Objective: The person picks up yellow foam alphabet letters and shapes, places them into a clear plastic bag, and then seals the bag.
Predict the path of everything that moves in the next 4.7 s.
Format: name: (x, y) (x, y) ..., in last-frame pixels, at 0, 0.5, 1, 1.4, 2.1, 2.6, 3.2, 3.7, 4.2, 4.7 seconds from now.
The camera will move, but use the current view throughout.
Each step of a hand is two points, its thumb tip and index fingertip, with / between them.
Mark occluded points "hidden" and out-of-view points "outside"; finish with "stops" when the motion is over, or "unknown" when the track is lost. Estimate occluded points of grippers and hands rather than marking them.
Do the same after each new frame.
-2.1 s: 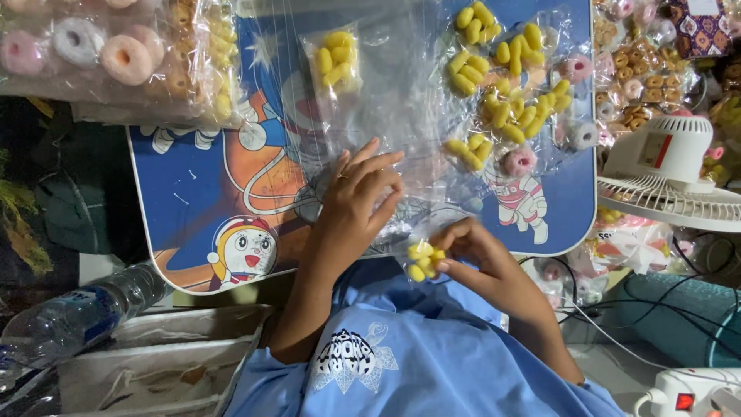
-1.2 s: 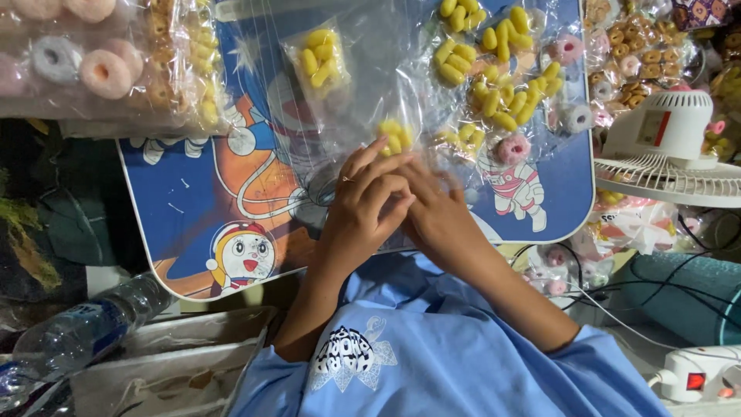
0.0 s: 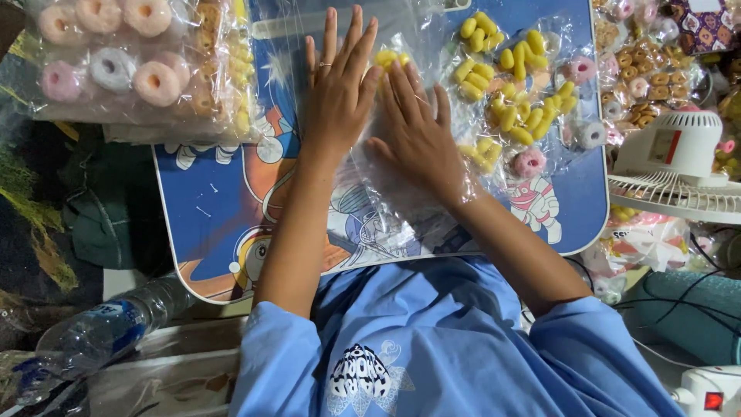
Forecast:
small packet of yellow pieces: (391, 63) (375, 55) (366, 34) (378, 42) stops
small packet of yellow pieces: (524, 53) (524, 53) (524, 53) (524, 53) (529, 53) (533, 46) outside outside outside outside
large clear plastic bag: (391, 125) (387, 125) (385, 119) (390, 116) (395, 119) (397, 116) (406, 141) stops
left hand: (377, 66)/(377, 21) (376, 66)/(382, 29) (382, 75)/(385, 39) (385, 74)/(388, 43) (389, 82)/(389, 47) (389, 83)/(390, 43) (460, 7)/outside (416, 7)/outside (422, 18)/outside outside
right hand: (364, 139)/(384, 78) (361, 141)/(383, 77) (347, 119)/(364, 63) (397, 216)/(379, 152) (535, 52)/(555, 25) (541, 49)/(556, 24) (477, 12)/outside outside outside (482, 4)/outside

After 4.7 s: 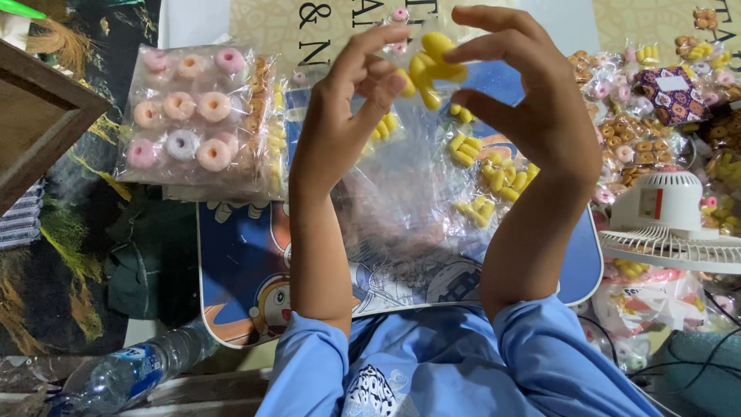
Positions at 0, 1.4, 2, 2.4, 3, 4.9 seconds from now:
small packet of yellow pieces: (428, 70) (434, 83) (445, 84) (441, 77) (434, 82) hidden
large clear plastic bag: (402, 185) (402, 185) (402, 185) (402, 185) (402, 185) (386, 181)
left hand: (398, 80)/(403, 37) (414, 84)/(413, 61) (435, 110)/(431, 90) (432, 107)/(423, 69) (432, 116)/(421, 79) (410, 246)/(415, 237)
right hand: (452, 92)/(450, 56) (444, 110)/(445, 55) (465, 76)/(469, 38) (470, 74)/(483, 42) (456, 89)/(460, 51) unknown

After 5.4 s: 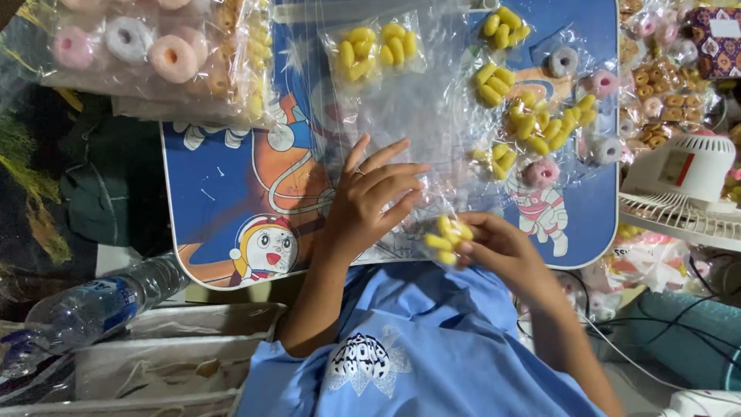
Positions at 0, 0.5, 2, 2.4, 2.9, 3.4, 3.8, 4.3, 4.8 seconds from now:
small packet of yellow pieces: (448, 240) (420, 127) (415, 35) (409, 40) (421, 34) (409, 23) (408, 35) stops
small packet of yellow pieces: (504, 28) (504, 28) (504, 28) (504, 28) (504, 28) (504, 28) (504, 28) (507, 28) outside
large clear plastic bag: (399, 116) (400, 117) (409, 117) (411, 121) (411, 115) (412, 115) (414, 116) (413, 116) (411, 121)
left hand: (423, 191)/(423, 191) (428, 193)/(429, 191) (465, 179)/(468, 187) (479, 207)/(472, 189) (409, 61)/(418, 20) (406, 62)/(425, 30) (406, 63)/(425, 32) (407, 62)/(425, 34) (405, 67)/(411, 35)
right hand: (461, 247)/(453, 219) (436, 149)/(432, 128) (420, 94)/(458, 45) (402, 110)/(427, 60) (393, 124)/(422, 56) (372, 129)/(393, 61) (409, 215)/(403, 151) (502, 46)/(498, 39) outside

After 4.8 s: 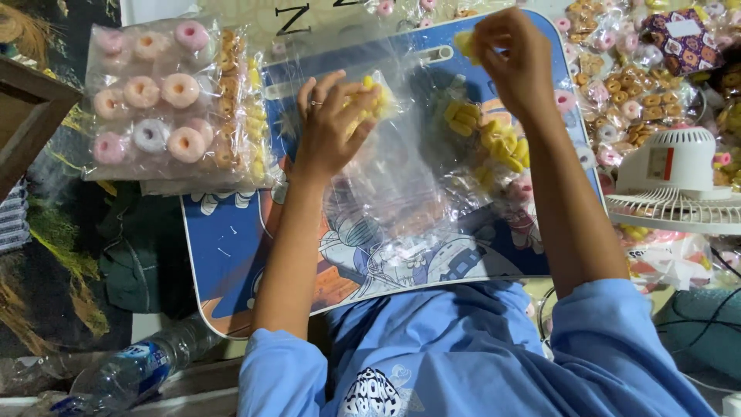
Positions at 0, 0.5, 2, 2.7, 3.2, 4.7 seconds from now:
small packet of yellow pieces: (469, 45) (415, 100) (410, 115) (386, 124) (399, 127) (400, 119)
left hand: (374, 117)/(376, 90) (417, 126)/(411, 103) (400, 131)/(399, 114) (363, 116)/(364, 110) (389, 131)/(382, 107) (396, 133)/(378, 105)
right hand: (476, 41)/(481, 35) (436, 101)/(442, 86) (433, 109)/(435, 105) (409, 132)/(412, 127) (424, 120)/(424, 114) (421, 122)/(432, 95)

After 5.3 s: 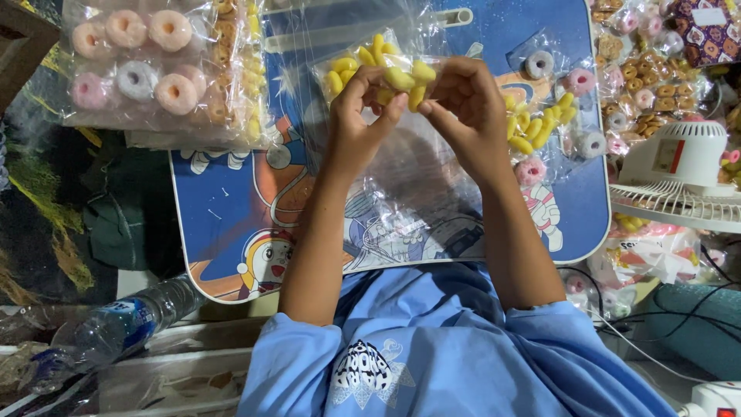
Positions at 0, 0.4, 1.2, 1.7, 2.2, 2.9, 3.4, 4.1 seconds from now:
small packet of yellow pieces: (406, 83) (414, 77) (410, 87) (411, 87) (417, 87) (618, 50) (491, 211) (434, 154)
left hand: (403, 102)/(398, 83) (404, 98)/(400, 82) (407, 102)/(396, 65) (403, 93)/(394, 71) (410, 102)/(408, 68) (444, 153)/(441, 114) (426, 189)/(433, 184) (443, 201)/(428, 193)
right hand: (420, 105)/(437, 69) (429, 95)/(445, 66) (443, 86)/(446, 81) (438, 86)/(446, 80) (437, 89)/(433, 68) (626, 95)/(664, 39) (522, 219)/(507, 214) (420, 229)/(412, 189)

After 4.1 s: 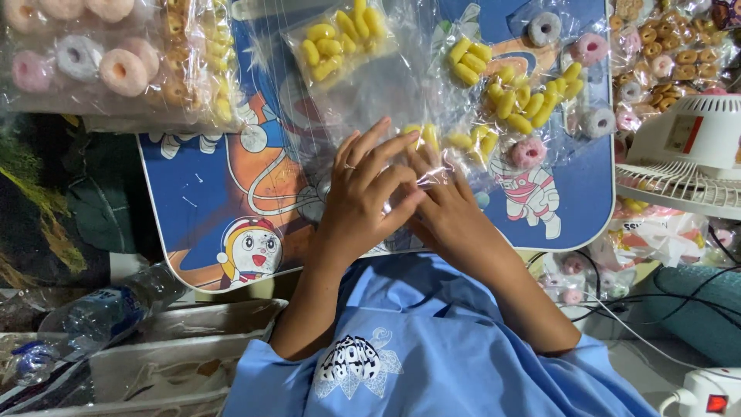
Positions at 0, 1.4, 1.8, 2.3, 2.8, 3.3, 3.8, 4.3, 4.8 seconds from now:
small packet of yellow pieces: (421, 138) (422, 66) (423, 57) (414, 27) (409, 19) (403, 15) (400, 5) stops
left hand: (428, 193)/(411, 184) (381, 30)/outside (382, 33)/outside (382, 33)/outside (388, 32)/outside (389, 37)/(402, 4) (392, 39)/(401, 2) (388, 42)/outside (385, 41)/outside
right hand: (406, 220)/(397, 177) (361, 143)/(392, 82) (358, 129)/(403, 68) (350, 102)/(393, 37) (353, 112)/(397, 48) (354, 115)/(394, 50) (353, 101)/(396, 41) (354, 97)/(396, 33) (375, 69)/(395, 18)

